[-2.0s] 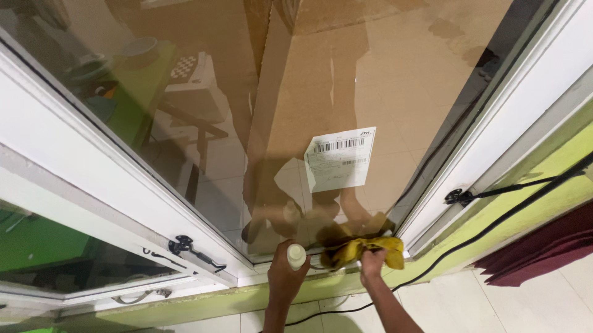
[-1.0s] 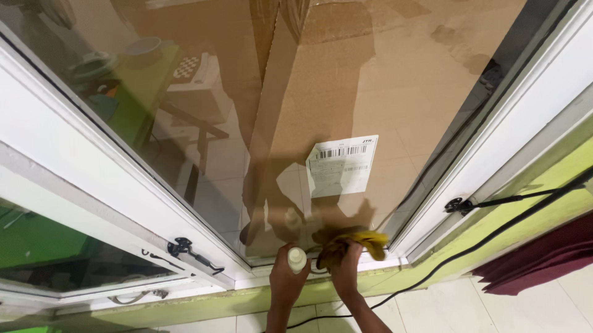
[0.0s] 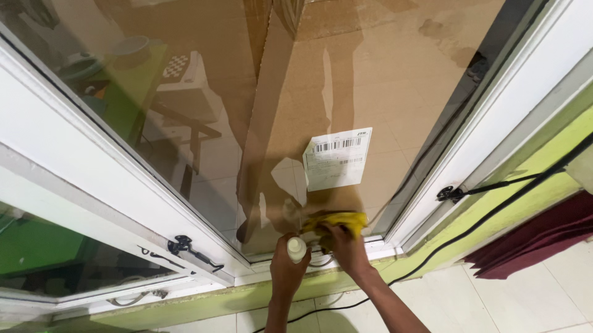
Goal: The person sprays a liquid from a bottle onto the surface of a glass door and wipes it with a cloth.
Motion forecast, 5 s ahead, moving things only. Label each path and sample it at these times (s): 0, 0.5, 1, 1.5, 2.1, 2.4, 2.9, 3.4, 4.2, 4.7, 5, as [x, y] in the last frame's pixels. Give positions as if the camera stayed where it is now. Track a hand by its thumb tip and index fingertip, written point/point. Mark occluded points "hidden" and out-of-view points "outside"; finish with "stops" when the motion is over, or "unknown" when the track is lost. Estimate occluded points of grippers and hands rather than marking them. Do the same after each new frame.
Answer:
white spray bottle: [296, 249] [296, 249] [294, 247] [288, 249] [273, 245] [272, 249] [271, 235] [296, 241] [347, 267] [362, 257] [356, 260]
yellow cleaning cloth: [335, 225] [386, 215] [380, 208] [359, 217] [376, 202] [340, 225] [347, 239] [385, 235] [395, 247] [369, 245] [381, 243]
left hand: [310, 250]/[295, 235] [309, 250]/[293, 234] [308, 248]/[293, 231] [302, 249]/[285, 233] [289, 246]/[265, 233] [288, 253]/[267, 231] [276, 239]/[259, 196] [305, 220]/[297, 215] [362, 245]/[345, 223] [382, 230]/[380, 213] [380, 246]/[343, 189]
right hand: [329, 236]/[325, 225] [378, 219]/[383, 206] [361, 218]/[367, 206] [344, 221]/[346, 208] [359, 212]/[365, 199] [330, 229]/[333, 214] [365, 229]/[379, 218] [407, 228]/[412, 208] [437, 219]/[429, 206] [394, 235]/[372, 235] [404, 238]/[387, 233]

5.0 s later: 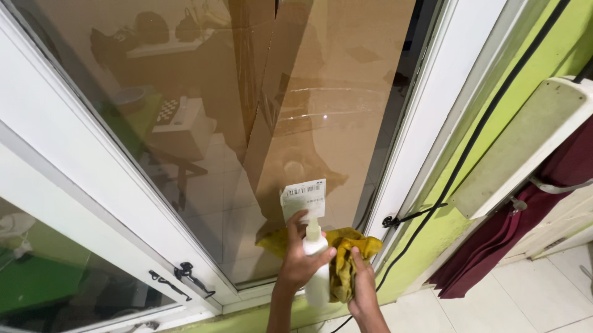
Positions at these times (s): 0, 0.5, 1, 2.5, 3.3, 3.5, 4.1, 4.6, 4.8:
white spray bottle: [316, 263] [301, 262] [327, 261] [346, 240] [335, 248] [325, 239] [326, 251] [334, 256] [312, 255]
yellow cleaning cloth: [339, 254] [339, 263] [356, 259] [384, 236] [377, 245] [373, 247] [376, 243] [375, 247] [369, 253]
left hand: [332, 252]/[307, 212] [317, 257]/[310, 224] [341, 250]/[311, 212] [349, 225]/[340, 205] [338, 235]/[327, 217] [328, 228]/[319, 212] [326, 236]/[312, 224] [336, 239]/[322, 226] [323, 247]/[306, 234]
right hand: [355, 249]/[345, 247] [361, 258]/[355, 251] [380, 255]/[376, 249] [398, 235]/[398, 233] [389, 243]/[391, 242] [388, 243]/[389, 244] [390, 239]/[392, 238] [388, 243]/[391, 241] [389, 247]/[390, 244]

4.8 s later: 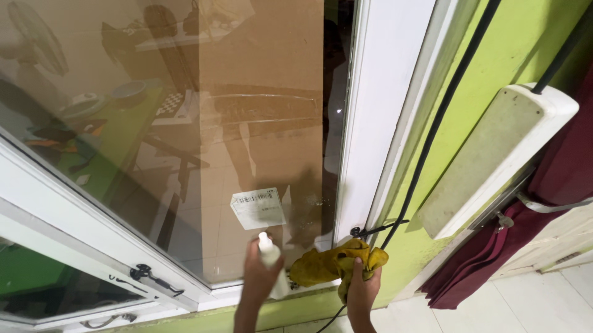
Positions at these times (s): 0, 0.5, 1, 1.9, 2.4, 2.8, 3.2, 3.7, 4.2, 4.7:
white spray bottle: [272, 263] [242, 269] [223, 257] [220, 263] [217, 271] [217, 270] [218, 266] [213, 259] stops
yellow cleaning cloth: [337, 265] [336, 262] [323, 236] [284, 252] [307, 252] [292, 244] [274, 218] [291, 240] [280, 236] [280, 210]
left hand: [285, 256]/[269, 240] [250, 260]/[240, 253] [236, 256]/[229, 246] [231, 252]/[230, 253] [227, 253]/[229, 255] [227, 253]/[228, 255] [230, 252]/[230, 254] [222, 245]/[221, 243] stops
right hand: [358, 260]/[362, 256] [360, 267]/[369, 264] [325, 234]/[341, 232] [292, 246]/[303, 244] [317, 243]/[326, 240] [288, 248]/[301, 242] [267, 220]/[281, 208] [286, 246]/[299, 235] [277, 241]/[294, 233] [270, 221]/[286, 215]

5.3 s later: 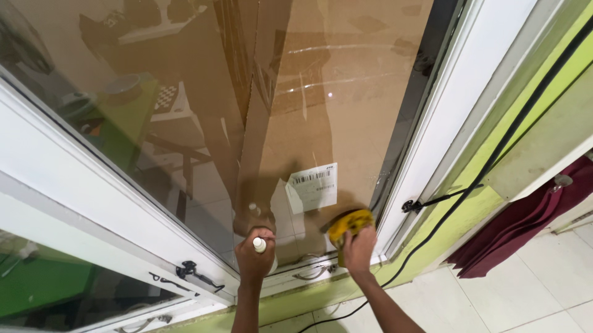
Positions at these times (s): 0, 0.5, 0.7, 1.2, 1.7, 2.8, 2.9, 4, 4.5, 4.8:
white spray bottle: [263, 252] [265, 250] [266, 249] [264, 252] [264, 250] [270, 248] [270, 247] [269, 239] stops
yellow cleaning cloth: [349, 228] [333, 227] [314, 228] [341, 230] [355, 231] [305, 230] [310, 229] [339, 230] [334, 202] [326, 226]
right hand: [348, 232]/[352, 233] [334, 227]/[338, 228] [311, 234]/[317, 239] [341, 235]/[344, 236] [360, 227]/[364, 229] [306, 230]/[316, 233] [312, 228]/[320, 230] [341, 226]/[348, 232] [337, 198]/[345, 209] [327, 225]/[333, 231]

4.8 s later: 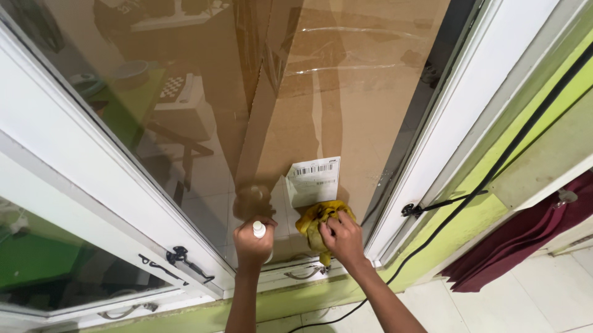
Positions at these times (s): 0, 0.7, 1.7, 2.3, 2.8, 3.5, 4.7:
white spray bottle: [260, 235] [261, 235] [259, 233] [254, 253] [279, 247] [302, 249] [303, 250]
yellow cleaning cloth: [323, 224] [339, 196] [342, 233] [298, 223] [321, 225] [340, 228] [344, 236]
left hand: [269, 223]/[272, 224] [270, 223]/[273, 224] [270, 222]/[272, 225] [256, 242]/[248, 228] [290, 240]/[281, 215] [295, 235]/[298, 220] [298, 231]/[307, 239]
right hand: [325, 223]/[331, 229] [339, 195]/[350, 204] [352, 227]/[351, 230] [288, 229]/[296, 232] [322, 229]/[329, 235] [340, 232]/[345, 243] [348, 238]/[354, 248]

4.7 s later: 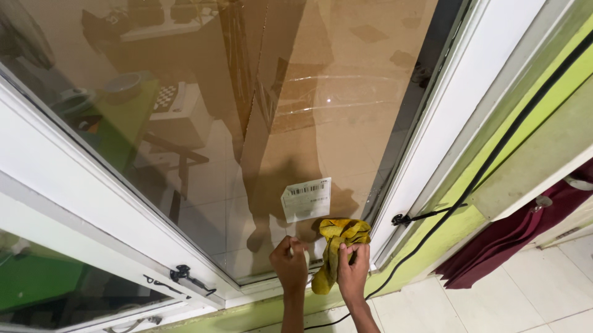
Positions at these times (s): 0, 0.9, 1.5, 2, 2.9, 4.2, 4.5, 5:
white spray bottle: [300, 259] [313, 264] [322, 260] [313, 279] [295, 275] [244, 265] [236, 264] [243, 267]
yellow cleaning cloth: [339, 243] [347, 247] [350, 248] [357, 251] [354, 232] [306, 236] [329, 237] [289, 238]
left hand: [295, 241]/[304, 248] [310, 240]/[316, 253] [318, 239]/[325, 248] [300, 249]/[312, 260] [303, 265]/[298, 266] [253, 248]/[248, 253] [245, 248]/[244, 253] [261, 253]/[259, 258]
right hand: [344, 245]/[349, 254] [352, 248]/[358, 259] [355, 251]/[360, 260] [361, 254]/[367, 263] [352, 233]/[361, 233] [297, 241]/[306, 243] [329, 231]/[333, 236] [287, 239]/[290, 235]

